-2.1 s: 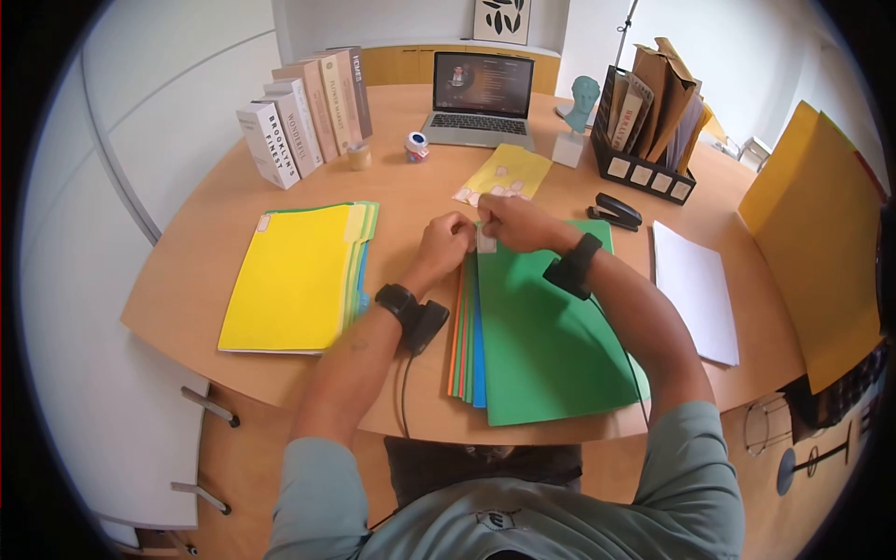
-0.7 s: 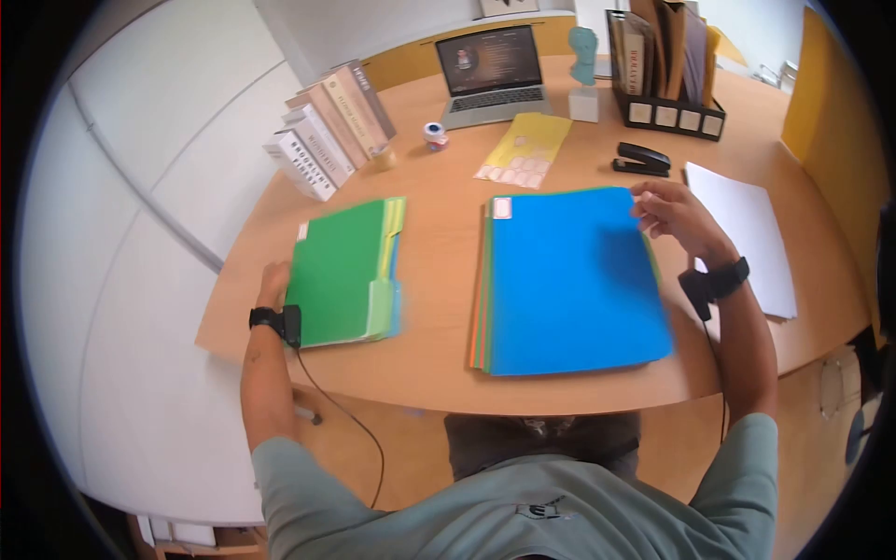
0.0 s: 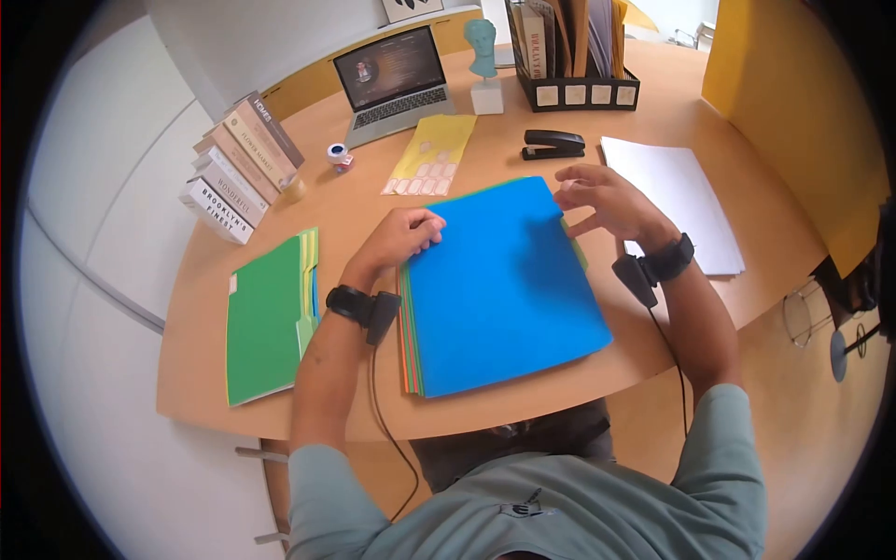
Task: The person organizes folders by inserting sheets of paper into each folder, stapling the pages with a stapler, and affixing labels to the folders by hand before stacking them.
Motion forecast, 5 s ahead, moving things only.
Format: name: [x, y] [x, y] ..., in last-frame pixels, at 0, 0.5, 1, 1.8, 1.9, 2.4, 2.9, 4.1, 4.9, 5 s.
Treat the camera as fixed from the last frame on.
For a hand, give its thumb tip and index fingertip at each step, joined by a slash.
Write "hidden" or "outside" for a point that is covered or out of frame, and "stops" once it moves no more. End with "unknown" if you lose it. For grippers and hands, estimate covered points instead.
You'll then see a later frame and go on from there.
blue file folder: [504, 288] [481, 305] [420, 302] [420, 309] [416, 309] [399, 312] stops
white sheet of paper: [678, 200] [678, 200] [678, 200] [682, 183] [679, 159] [501, 266] [484, 295] stops
left hand: [439, 224]/[442, 229] [377, 179]/[396, 176] [359, 190]/[382, 190] [362, 191]/[382, 191] [361, 192]/[382, 192] [356, 196]/[377, 197] [360, 195]/[380, 196] [361, 196]/[381, 196] [363, 190]/[383, 192] [364, 188]/[384, 190]
right hand: [566, 183]/[559, 189] [416, 139]/[382, 153] [645, 162]/[655, 147] [726, 161]/[726, 165] [729, 142]/[726, 146] [562, 210]/[566, 220] [550, 227]/[557, 241] [553, 241]/[562, 248] [558, 169]/[562, 155] [550, 149]/[546, 132]

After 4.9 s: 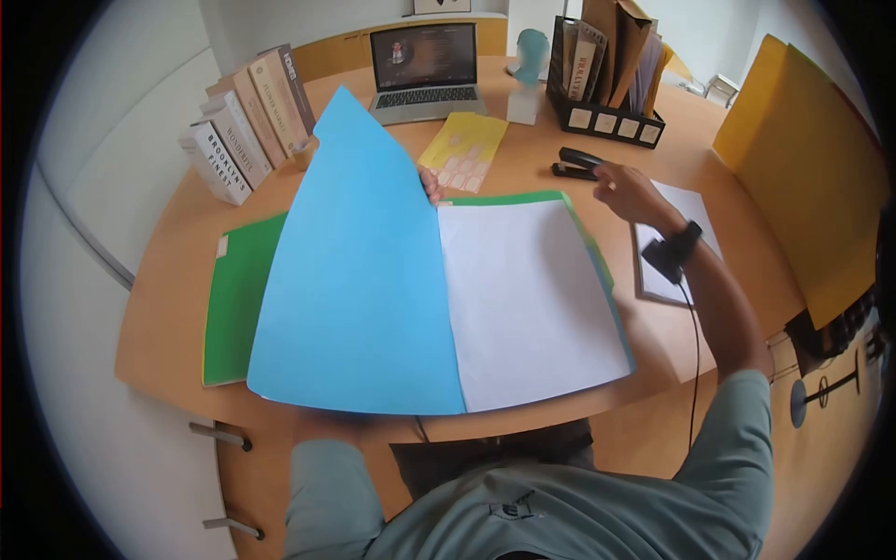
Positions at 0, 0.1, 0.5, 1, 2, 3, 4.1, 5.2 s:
blue file folder: [427, 304] [437, 304] [421, 301] [429, 310] [438, 291] [467, 240] [499, 310] [556, 329]
black stapler: [580, 164] [578, 163] [564, 157] [488, 182] [486, 203] [556, 166] [571, 167] [571, 167]
left hand: [412, 168]/[431, 175] [414, 167]/[433, 173] [409, 168]/[428, 174] [410, 166]/[429, 172] [405, 172]/[421, 180] [420, 157]/[430, 183] [427, 216]/[432, 211] [452, 196]/[459, 195]
right hand: [599, 191]/[601, 178] [590, 170]/[586, 153] [569, 157]/[560, 144] [502, 183]/[487, 178] [505, 206]/[491, 205] [563, 158]/[562, 155] [472, 187]/[477, 181] [471, 168]/[476, 165]

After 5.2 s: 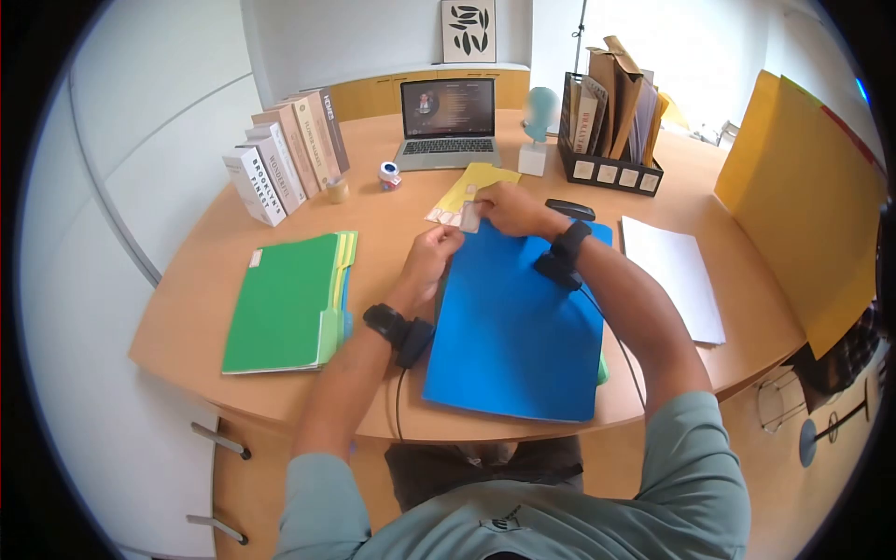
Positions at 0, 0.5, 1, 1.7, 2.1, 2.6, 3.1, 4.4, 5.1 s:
blue file folder: [517, 319] [505, 322] [286, 289] [276, 295] stops
green file folder: [603, 370] [603, 370] [603, 370] [603, 370] [532, 314] [490, 290] hidden hidden hidden
white sheet of paper: [675, 276] [675, 276] [675, 276] [675, 276] [675, 276] [675, 276] [675, 276] [600, 266] [517, 316]
left hand: [461, 234]/[467, 234] [464, 237]/[466, 248] [232, 264]/[234, 267] [404, 207]/[411, 212] [467, 221]/[482, 235] unknown
right hand: [478, 211]/[482, 210] [512, 175]/[512, 182] [586, 235]/[575, 246] [596, 239]/[587, 250] [590, 240]/[581, 249] [444, 246]/[430, 232] [687, 261]/[701, 256] [621, 229]/[623, 239] [567, 277]/[576, 287]

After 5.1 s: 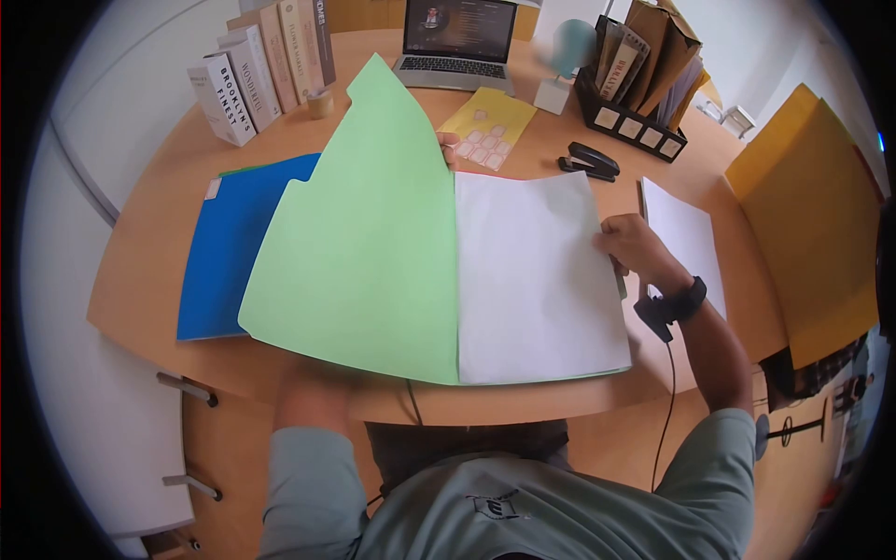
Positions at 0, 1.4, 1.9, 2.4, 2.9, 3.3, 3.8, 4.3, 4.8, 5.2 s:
green file folder: hidden hidden hidden hidden [447, 268] [448, 270] [447, 274] [441, 271] [535, 277] [528, 287]
black stapler: [589, 161] [589, 161] [574, 158] [536, 154] [519, 164] [522, 171] [515, 183] [568, 152] [608, 170] [608, 170]
right hand: [599, 238]/[605, 250] [612, 207]/[613, 205] [584, 155]/[573, 137] [546, 158]/[533, 139] [528, 180]/[512, 161] [540, 181]/[516, 164] [534, 186]/[522, 178] [576, 157]/[568, 144] [620, 124]/[617, 126] [514, 137]/[518, 139]

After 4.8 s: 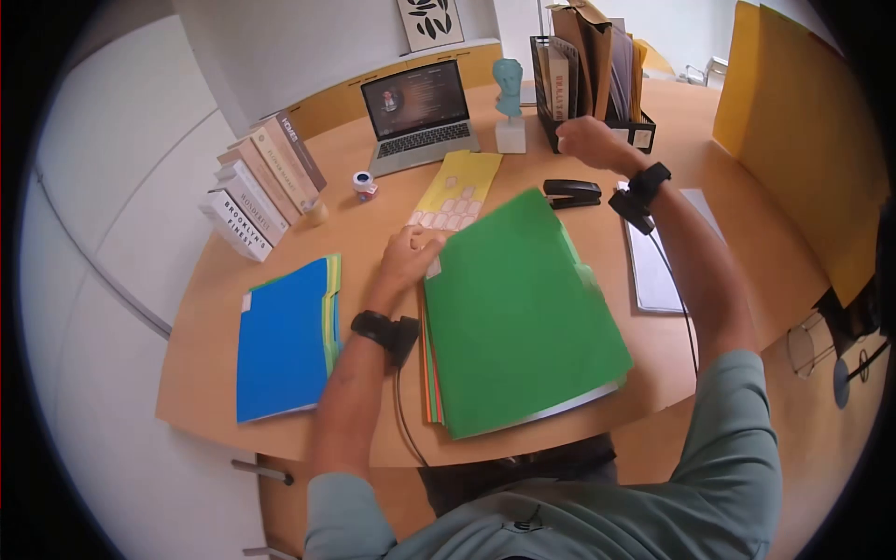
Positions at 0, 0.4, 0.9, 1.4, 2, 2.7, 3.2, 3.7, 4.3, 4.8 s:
green file folder: [521, 319] [514, 332] [484, 325] [483, 329] [502, 319] [270, 328] [288, 340] [257, 344] stops
green file folder: hidden hidden [583, 396] [583, 396] [583, 396] [583, 396] [583, 396] [532, 327] [496, 340] [451, 334]
left hand: [438, 239]/[421, 233] [434, 255]/[422, 246] [410, 247]/[416, 246] [407, 234]/[410, 228] [454, 241]/[459, 241] [219, 319]/[226, 323] [243, 299]/[245, 305] [454, 225]/[467, 224] [396, 216]/[419, 207] [391, 227]/[416, 220]
right hand: [563, 147]/[563, 149] [473, 198]/[479, 197] [468, 222]/[470, 221] [430, 236]/[436, 229] [467, 172]/[476, 165] [585, 210]/[574, 227] [593, 209]/[581, 223] [589, 224]/[578, 234] [459, 183]/[430, 198] [651, 209]/[660, 194]

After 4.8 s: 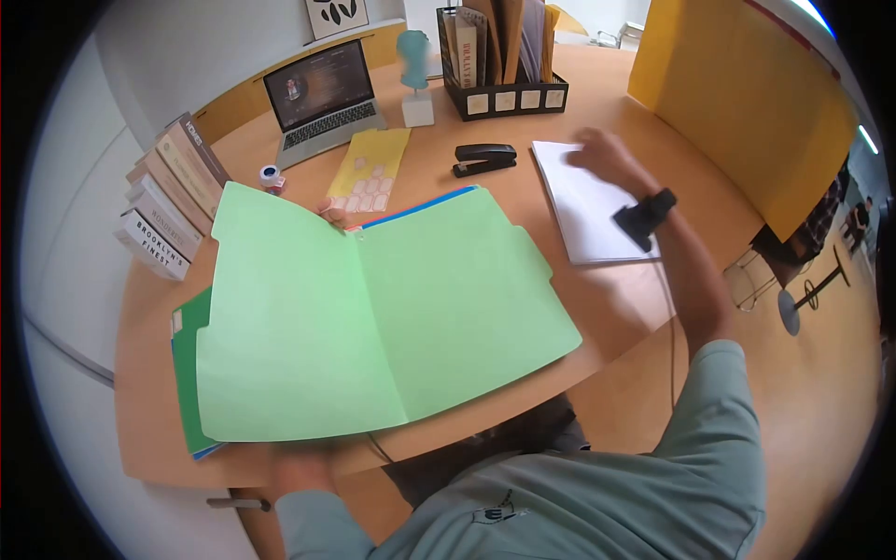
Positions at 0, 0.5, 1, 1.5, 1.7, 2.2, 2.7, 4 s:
green file folder: [381, 319] [378, 316] [380, 319] [360, 328] stops
white sheet of paper: [595, 203] [605, 197] [604, 151] [465, 278] [465, 291] [457, 297] [454, 301] [457, 306]
right hand: [570, 163]/[578, 148] [631, 184]/[629, 176] [648, 120]/[645, 126] [503, 214]/[510, 218] [504, 226]/[512, 233] [499, 230]/[508, 238] [502, 239]/[514, 244] [485, 151]/[479, 136]

